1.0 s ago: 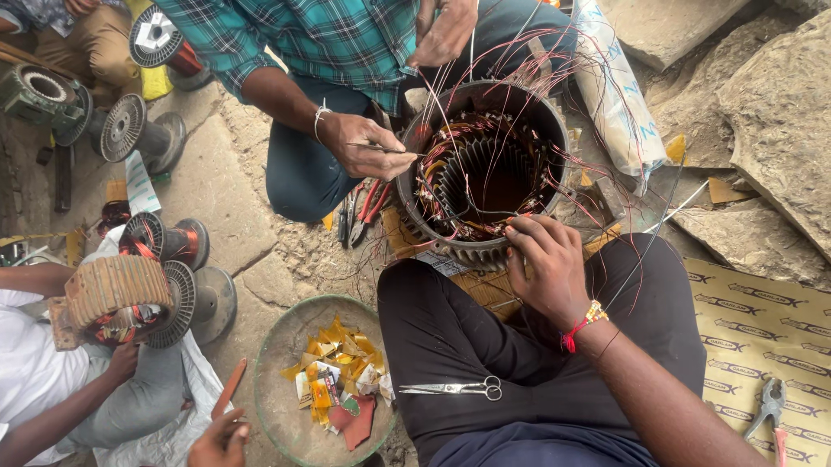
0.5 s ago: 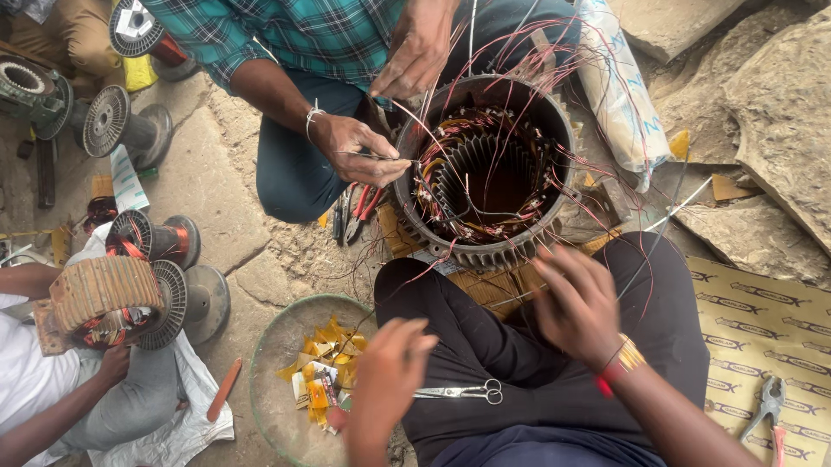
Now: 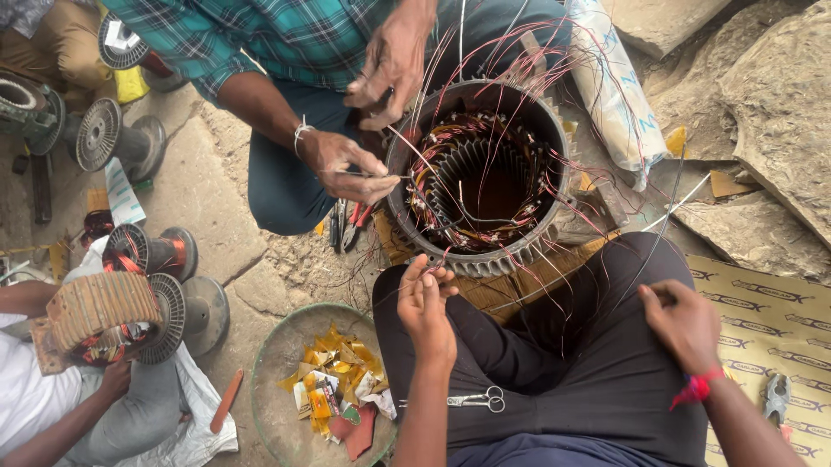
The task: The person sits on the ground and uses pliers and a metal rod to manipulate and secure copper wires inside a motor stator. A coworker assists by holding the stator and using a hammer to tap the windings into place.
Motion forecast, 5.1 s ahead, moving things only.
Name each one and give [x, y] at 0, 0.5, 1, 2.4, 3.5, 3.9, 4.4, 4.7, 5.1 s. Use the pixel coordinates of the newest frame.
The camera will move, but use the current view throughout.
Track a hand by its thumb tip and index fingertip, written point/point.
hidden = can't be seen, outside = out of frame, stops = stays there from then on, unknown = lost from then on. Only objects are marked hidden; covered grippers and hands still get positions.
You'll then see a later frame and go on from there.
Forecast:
twisted copper lead wire: [422, 275] [412, 286] [403, 281] [406, 279] [407, 283] [408, 283] [414, 283] [413, 284] [405, 280]
black-sleeved lead wire: [645, 262] [628, 265] [629, 259] [626, 239] [574, 211] [568, 208] [567, 205] [561, 202] [575, 223]
right hand: [640, 293]/[651, 293] [623, 256]/[643, 270] [624, 255]/[641, 268] [629, 250]/[645, 265] [630, 263]/[640, 254] [631, 260]/[642, 248] [632, 259]/[644, 250] [631, 261]/[640, 249] [647, 263]/[659, 266]

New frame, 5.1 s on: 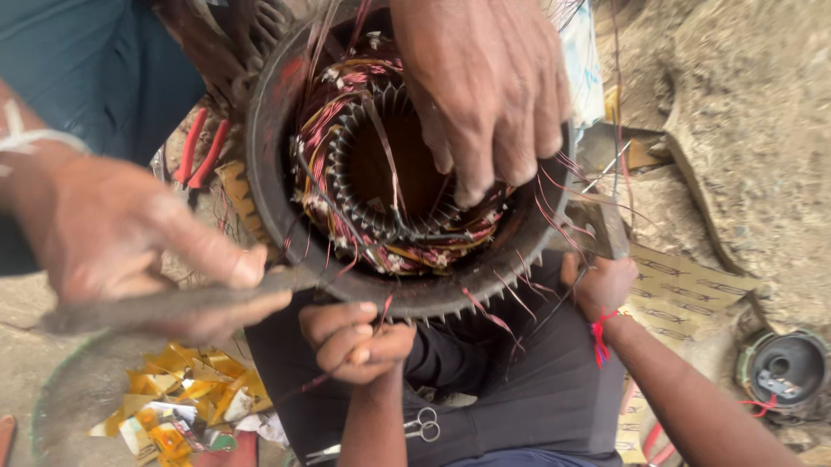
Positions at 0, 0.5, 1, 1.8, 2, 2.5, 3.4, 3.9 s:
twisted copper lead wire: [325, 376] [286, 363] [291, 353] [303, 340] [305, 337] [298, 336] [299, 329] [300, 321]
black-sleeved lead wire: [578, 279] [606, 357] [606, 357] [606, 357] [606, 357] [606, 357] [560, 359] hidden
left hand: [360, 340]/[357, 330] [353, 315]/[359, 302] [345, 316]/[354, 299] [350, 308]/[359, 289] [351, 306]/[360, 287] [346, 302]/[354, 285] [354, 296]/[364, 278] [354, 294]/[362, 279]
right hand: [570, 254]/[581, 257] [695, 262]/[697, 254] unknown

